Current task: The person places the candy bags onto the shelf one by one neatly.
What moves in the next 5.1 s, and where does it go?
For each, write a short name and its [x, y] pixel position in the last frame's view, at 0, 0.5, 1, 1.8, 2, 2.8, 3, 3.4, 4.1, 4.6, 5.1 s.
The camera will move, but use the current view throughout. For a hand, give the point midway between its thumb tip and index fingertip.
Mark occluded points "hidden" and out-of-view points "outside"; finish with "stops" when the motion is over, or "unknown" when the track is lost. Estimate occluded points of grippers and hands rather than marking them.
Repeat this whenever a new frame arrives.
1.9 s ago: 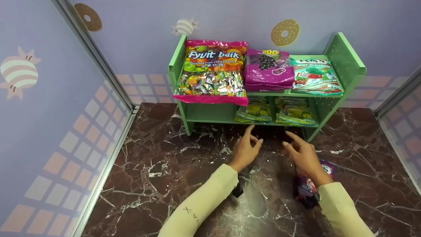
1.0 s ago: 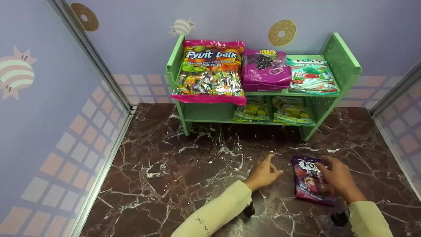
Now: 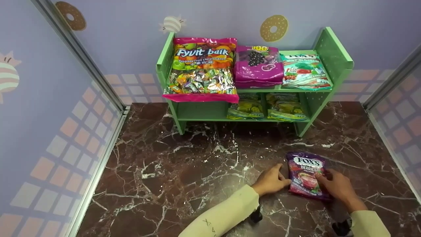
stack of purple Fox's Berries candy bags: [307, 175] [295, 175] [277, 172] [250, 168] [244, 169] [240, 169] [240, 169] [239, 168] [235, 167] [228, 160] [222, 153]
left hand: [284, 170] [279, 171] [261, 167] [234, 165] [230, 167] [229, 172] [229, 171] [229, 170] [227, 169] [219, 164] [213, 158]
right hand: [318, 169] [306, 169] [288, 166] [258, 169] [252, 172] [247, 175] [246, 176] [245, 174] [241, 170] [236, 164] [230, 158]

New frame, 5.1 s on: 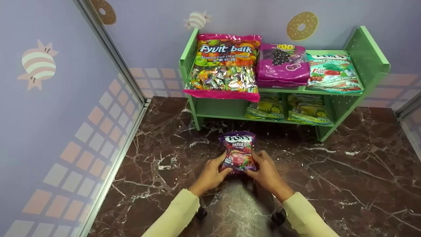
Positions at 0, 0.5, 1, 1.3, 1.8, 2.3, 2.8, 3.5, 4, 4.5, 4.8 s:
stack of purple Fox's Berries candy bags: [239, 152] [234, 145] [229, 137] [228, 134] [228, 127] [227, 123] [227, 120] [226, 115] [228, 113] stops
left hand: [229, 156] [223, 150] [219, 143] [218, 139] [218, 131] [218, 126] [218, 123] [216, 115] stops
right hand: [246, 157] [242, 149] [237, 142] [237, 138] [236, 131] [235, 127] [233, 124] [232, 118] [232, 115] stops

